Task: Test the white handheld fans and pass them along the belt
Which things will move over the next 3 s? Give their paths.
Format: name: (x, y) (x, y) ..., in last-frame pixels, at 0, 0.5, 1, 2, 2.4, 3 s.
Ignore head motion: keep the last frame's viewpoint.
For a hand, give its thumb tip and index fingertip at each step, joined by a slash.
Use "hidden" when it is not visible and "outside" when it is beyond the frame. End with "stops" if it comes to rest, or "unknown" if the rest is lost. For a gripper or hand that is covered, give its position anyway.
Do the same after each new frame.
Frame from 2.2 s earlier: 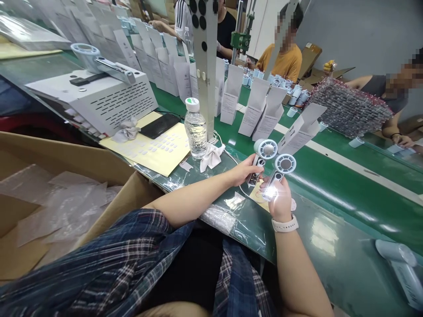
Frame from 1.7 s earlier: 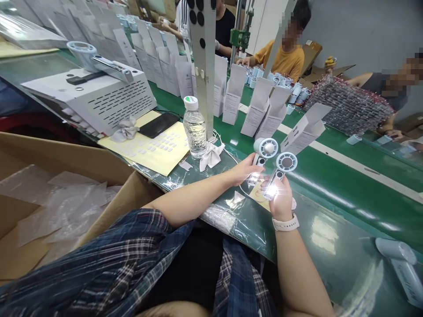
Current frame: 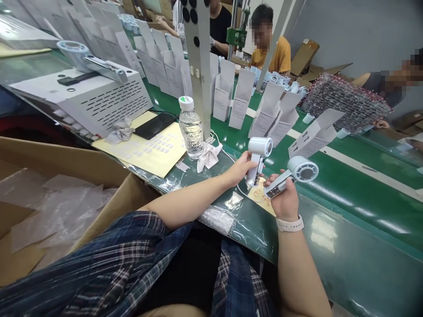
pale blue-white handheld fan: (257, 157) (264, 164) (268, 164) (263, 167) (269, 169) (266, 169)
pale blue-white handheld fan: (293, 174) (289, 172) (290, 173) (286, 176) (288, 176) (285, 177)
left hand: (259, 163)/(256, 157) (265, 168)/(257, 163) (264, 167)/(261, 162) (260, 169)/(262, 159) (267, 173)/(268, 164) (266, 168)/(266, 164)
right hand: (286, 177)/(281, 173) (293, 175)/(280, 174) (294, 178)/(283, 174) (293, 179)/(287, 173) (291, 176)/(292, 168) (290, 179)/(288, 169)

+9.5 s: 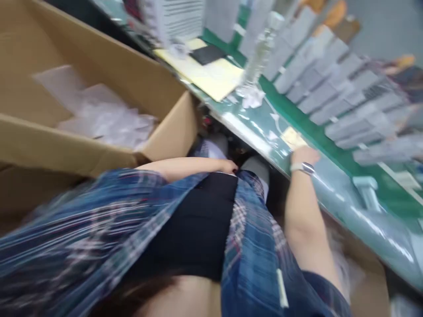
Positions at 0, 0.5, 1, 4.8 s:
right hand: (297, 149)/(300, 152) (292, 150)/(291, 147) (291, 148)/(291, 147) (287, 147)/(287, 140)

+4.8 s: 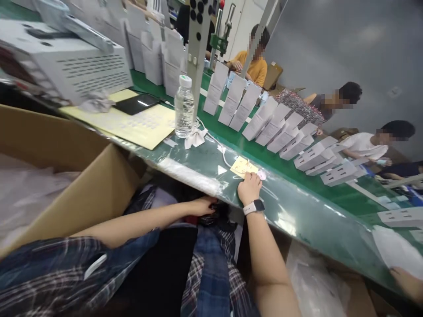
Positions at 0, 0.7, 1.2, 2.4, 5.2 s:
small black plastic bag: hidden (253, 204) (250, 178) (237, 180) (232, 174)
right hand: (245, 182)/(244, 173) (261, 217)/(265, 205) (257, 181)/(253, 180) (250, 183)/(245, 183) (246, 171)/(245, 165)

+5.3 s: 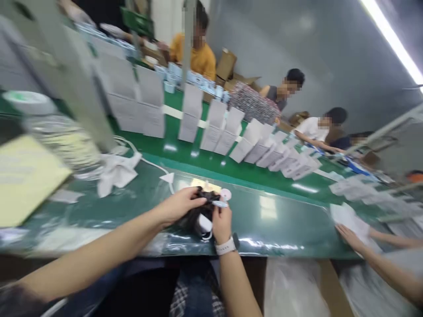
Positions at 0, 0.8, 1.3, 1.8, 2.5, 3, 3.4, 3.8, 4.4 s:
small black plastic bag: (200, 216) (191, 213) (190, 213) (189, 209) (188, 204) (184, 200) (186, 211) stops
thin light blue hand tool: (220, 204) (196, 179) (195, 174) (202, 175) (212, 177) (213, 178) (212, 177) (209, 177) (207, 175)
left hand: (208, 200)/(205, 199) (200, 190)/(196, 193) (204, 186)/(195, 197) unknown
right hand: (215, 202)/(212, 193) (202, 210)/(194, 211) (197, 215)/(193, 222) (217, 202)/(217, 191) (207, 179)/(207, 177) (213, 177)/(212, 177) (208, 178)/(208, 179) (205, 178)/(203, 178) (203, 179)/(201, 182)

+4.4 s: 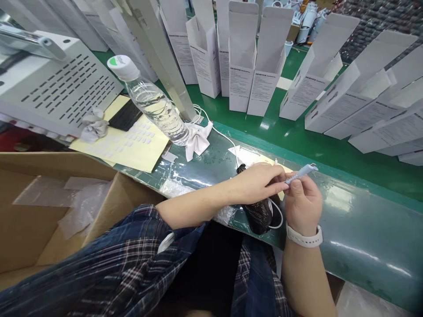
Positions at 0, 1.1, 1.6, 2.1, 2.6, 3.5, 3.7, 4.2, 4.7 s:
thin light blue hand tool: (299, 173) (300, 180) (304, 181) (303, 181) (304, 187) (290, 180) (284, 178) (291, 178) (304, 183)
left hand: (286, 186)/(282, 188) (296, 190)/(293, 188) (296, 189)/(284, 193) (293, 187)/(282, 194) (297, 189)/(296, 186) (289, 183)/(289, 184) (287, 182)/(292, 170) (280, 181)/(285, 172) (290, 180)/(291, 181)
right hand: (292, 179)/(286, 180) (307, 177)/(300, 185) (307, 177)/(302, 180) (310, 177)/(303, 179) (311, 193)/(306, 184) (291, 186)/(291, 184) (293, 185)/(292, 183) (298, 183)/(304, 180) (309, 186)/(309, 184)

